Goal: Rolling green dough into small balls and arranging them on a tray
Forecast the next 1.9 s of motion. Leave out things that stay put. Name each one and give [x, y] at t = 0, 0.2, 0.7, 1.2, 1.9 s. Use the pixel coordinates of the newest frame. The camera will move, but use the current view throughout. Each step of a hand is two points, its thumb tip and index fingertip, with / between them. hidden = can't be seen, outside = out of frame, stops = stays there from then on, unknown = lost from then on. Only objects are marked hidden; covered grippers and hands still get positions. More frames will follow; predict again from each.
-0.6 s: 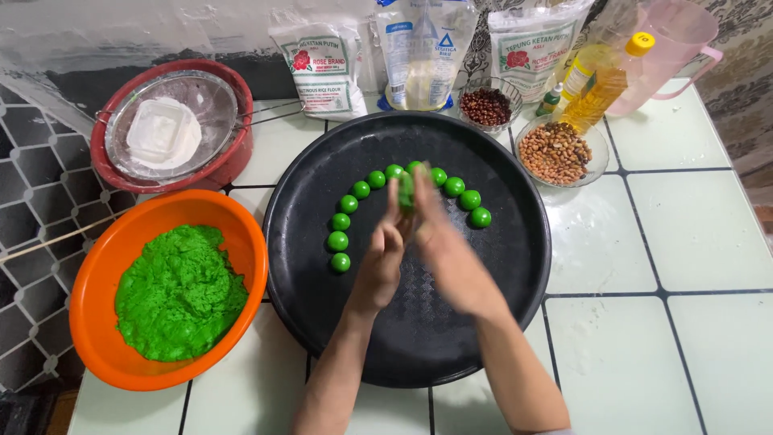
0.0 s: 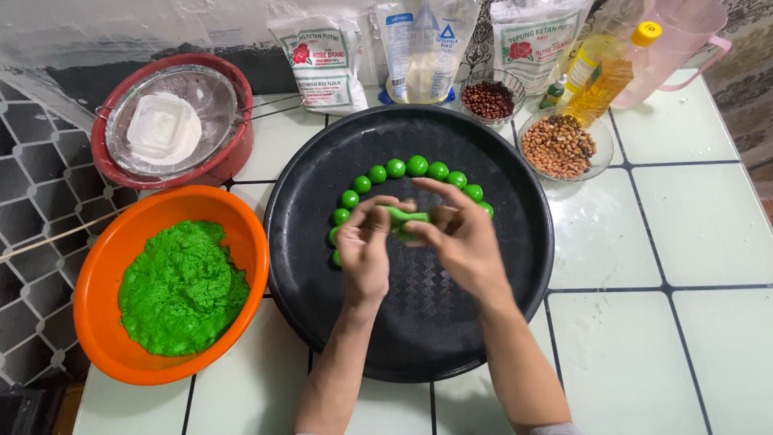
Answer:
small piece of green dough: [405, 221] [401, 185] [413, 208] [399, 186] [404, 209]
left hand: [382, 209]/[396, 198] [363, 207]/[387, 168] [379, 220]/[406, 184] [378, 208]/[390, 169] [367, 203]/[384, 186]
right hand: [410, 224]/[419, 174] [421, 217]/[436, 152] [401, 222]/[420, 167] [424, 221]/[409, 169] [416, 218]/[434, 162]

